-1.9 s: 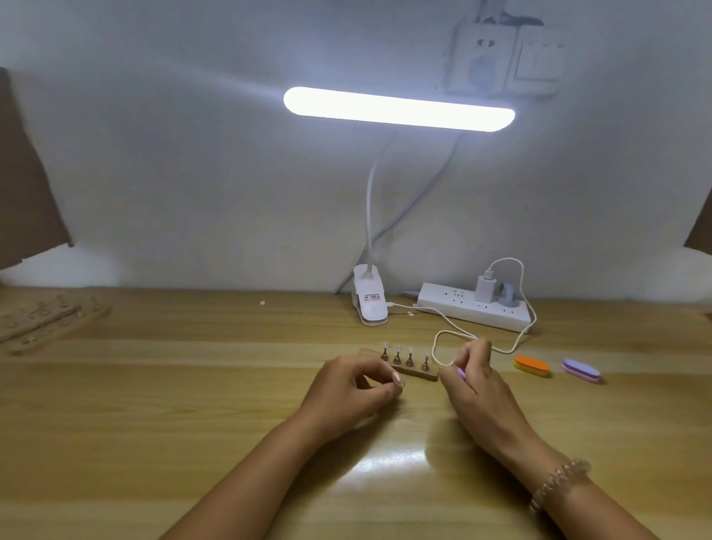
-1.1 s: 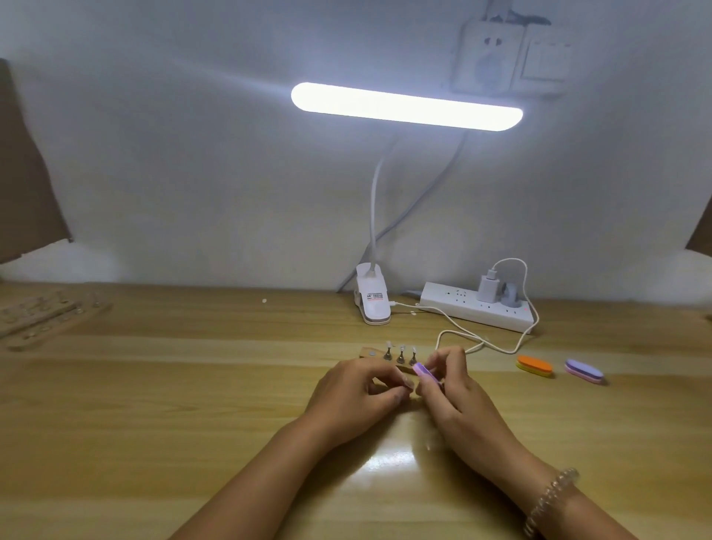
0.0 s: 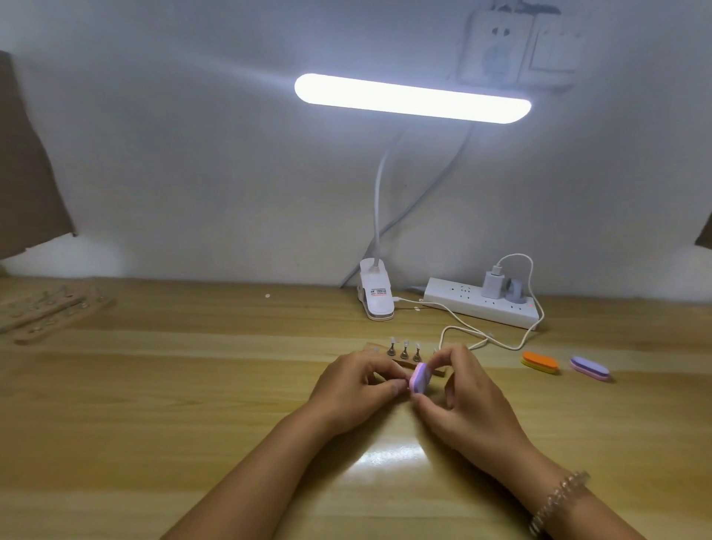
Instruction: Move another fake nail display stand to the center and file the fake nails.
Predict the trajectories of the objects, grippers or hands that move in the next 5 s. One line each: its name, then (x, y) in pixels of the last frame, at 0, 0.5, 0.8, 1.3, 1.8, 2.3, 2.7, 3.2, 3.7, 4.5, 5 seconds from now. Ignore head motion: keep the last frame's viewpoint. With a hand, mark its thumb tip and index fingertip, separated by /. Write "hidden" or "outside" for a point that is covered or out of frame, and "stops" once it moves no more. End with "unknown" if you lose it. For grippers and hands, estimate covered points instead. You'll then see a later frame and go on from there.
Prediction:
fake nail on metal peg: (406, 383) (405, 378) (406, 378) (407, 377) (405, 378) (402, 368) (403, 372) (407, 374) hidden hidden hidden
left hand: (404, 383)/(417, 378) (403, 381)/(417, 374) (402, 382)/(417, 376) (404, 380)/(416, 381) (404, 378)/(415, 378) (400, 373)/(408, 377) (399, 375)/(410, 378) (401, 376)/(413, 379) (395, 376)/(409, 378) (394, 371)/(405, 377) (404, 374)/(409, 383)
right hand: (412, 400)/(426, 375) (410, 390)/(423, 379) (404, 400)/(416, 384) (416, 386)/(428, 368) (409, 392)/(423, 380) (409, 381)/(419, 370) (410, 385)/(422, 376) (414, 376)/(424, 371) (403, 388)/(412, 380) (407, 389)/(418, 377) (399, 395)/(409, 383)

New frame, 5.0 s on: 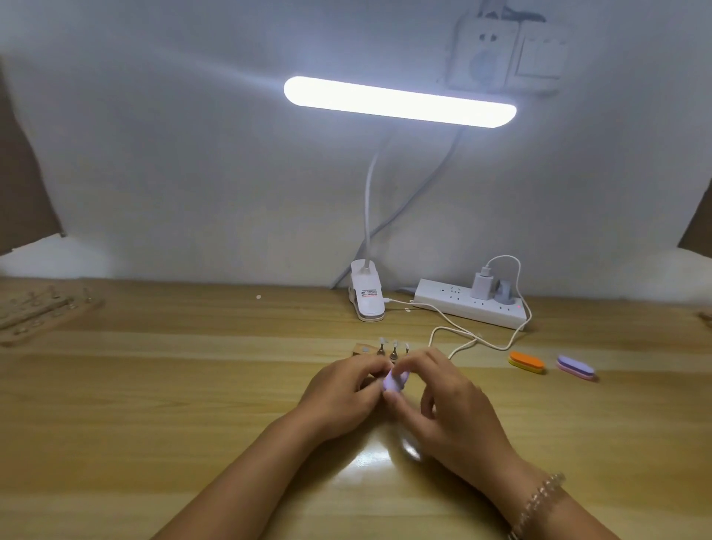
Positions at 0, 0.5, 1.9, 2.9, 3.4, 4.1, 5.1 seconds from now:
purple nail buffer block: (395, 381) (408, 369) (408, 368) (394, 371) (397, 375) (396, 371) (404, 363)
right hand: (386, 394)/(396, 383) (401, 380)/(410, 373) (399, 379)/(407, 374) (392, 388)/(405, 378) (391, 389)/(403, 379) (389, 384)/(398, 376) (397, 379)/(408, 368)

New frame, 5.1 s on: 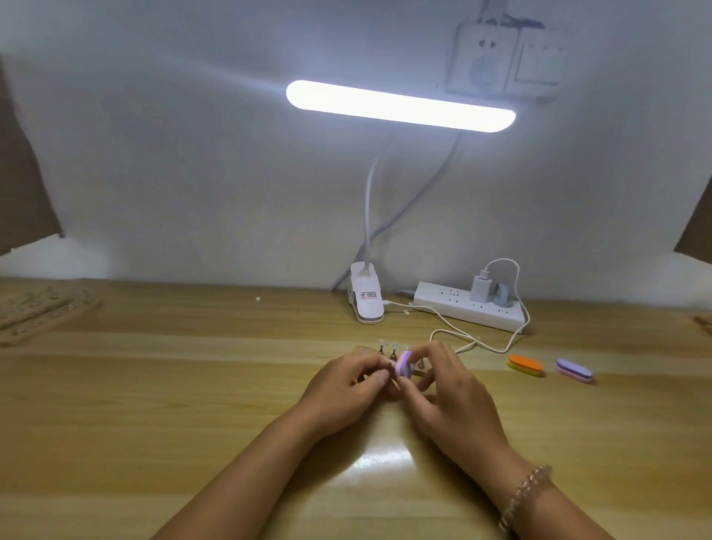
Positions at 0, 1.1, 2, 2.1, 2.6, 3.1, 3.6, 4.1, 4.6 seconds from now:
purple nail buffer block: (404, 365) (391, 381) (394, 377) (407, 370) (402, 370) (391, 377) (392, 373) (395, 373) (406, 370)
right hand: (396, 381)/(407, 371) (390, 398)/(394, 386) (393, 395)/(401, 381) (403, 386)/(412, 374) (396, 386)/(408, 372) (388, 392)/(399, 376) (390, 383)/(398, 369) (390, 384)/(399, 375) (399, 376)/(410, 375)

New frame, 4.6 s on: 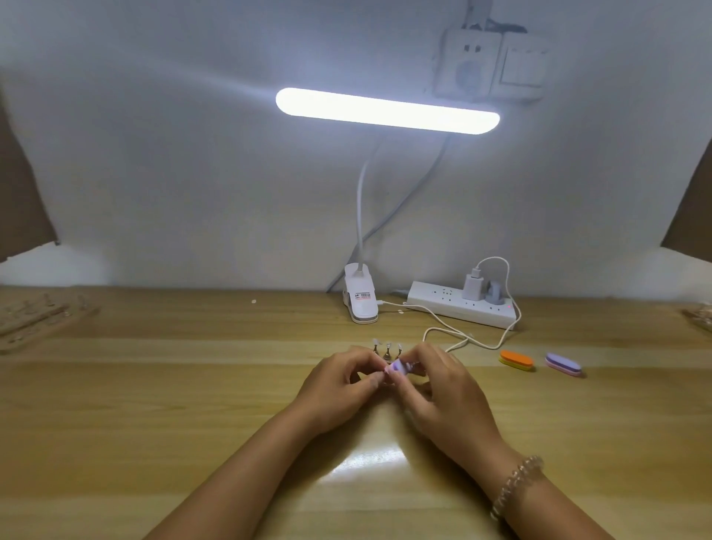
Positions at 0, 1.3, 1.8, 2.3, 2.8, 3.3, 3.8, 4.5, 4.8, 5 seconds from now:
purple nail buffer block: (398, 367) (384, 374) (393, 370) (392, 370) (395, 372) (399, 365) (404, 364) (412, 357) (398, 362) (389, 367)
fake nail on metal peg: (385, 372) hidden hidden hidden hidden (388, 377) (387, 369) (383, 359) (382, 361) (377, 358)
left hand: (381, 373)/(392, 376) (375, 369)/(390, 372) (376, 371)/(393, 373) (380, 372)/(391, 370) (382, 379)/(392, 376) (386, 379)/(395, 376) (384, 371)/(393, 372) (375, 362)/(389, 370) stops
right hand: (392, 373)/(402, 373) (380, 387)/(386, 376) (388, 378)/(394, 370) (386, 380)/(394, 368) (388, 384)/(398, 371) (391, 378)/(401, 368) (397, 375)/(406, 365) (406, 370)/(415, 358) (392, 377)/(400, 366) (386, 385)/(392, 361)

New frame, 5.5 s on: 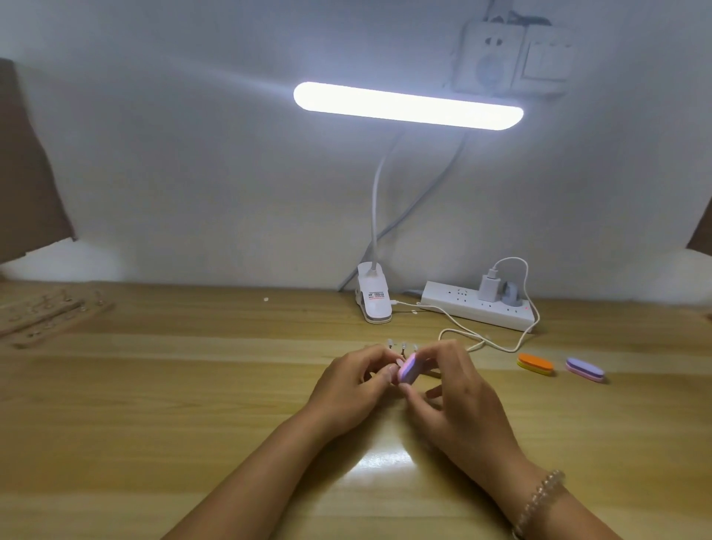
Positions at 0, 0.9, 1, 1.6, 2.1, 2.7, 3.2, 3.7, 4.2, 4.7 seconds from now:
purple nail buffer block: (408, 369) (406, 372) (403, 374) (402, 375) (407, 372) (412, 371) (435, 357) (403, 369) (413, 362) (446, 355)
fake nail on metal peg: (397, 364) (397, 363) (398, 362) (398, 362) (399, 362) (399, 364) (401, 365) (392, 363) (384, 349) (370, 339)
left hand: (393, 367)/(409, 367) (394, 367)/(407, 367) (393, 366)/(406, 367) (393, 366)/(405, 366) (393, 366)/(406, 369) (393, 366)/(405, 365) (394, 365)/(406, 369) (393, 364)/(401, 366) (379, 354)/(387, 361) (367, 339)/(376, 341)
right hand: (404, 385)/(416, 367) (399, 390)/(413, 369) (399, 392)/(413, 371) (397, 392)/(412, 372) (401, 388)/(415, 370) (402, 390)/(417, 369) (424, 370)/(439, 355) (401, 383)/(404, 365) (410, 381)/(418, 363) (436, 359)/(450, 351)

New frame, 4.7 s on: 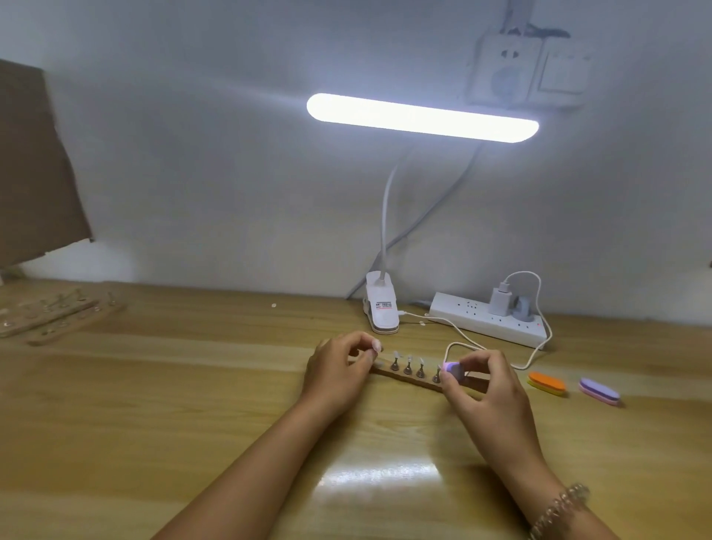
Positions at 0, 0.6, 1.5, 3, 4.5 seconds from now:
purple nail buffer block: (453, 371) (448, 374) (451, 372) (415, 391) (406, 392)
fake nail on metal peg: (395, 363) (395, 363) (410, 380) (403, 389) (401, 377)
left hand: (373, 350)/(382, 352) (376, 362)/(377, 365) (415, 389)/(406, 382) (398, 388)/(407, 388) (397, 382)/(408, 385)
right hand: (442, 374)/(458, 367) (441, 374)/(458, 371) (442, 380)/(459, 364) (412, 399)/(422, 392) (402, 407)/(410, 397)

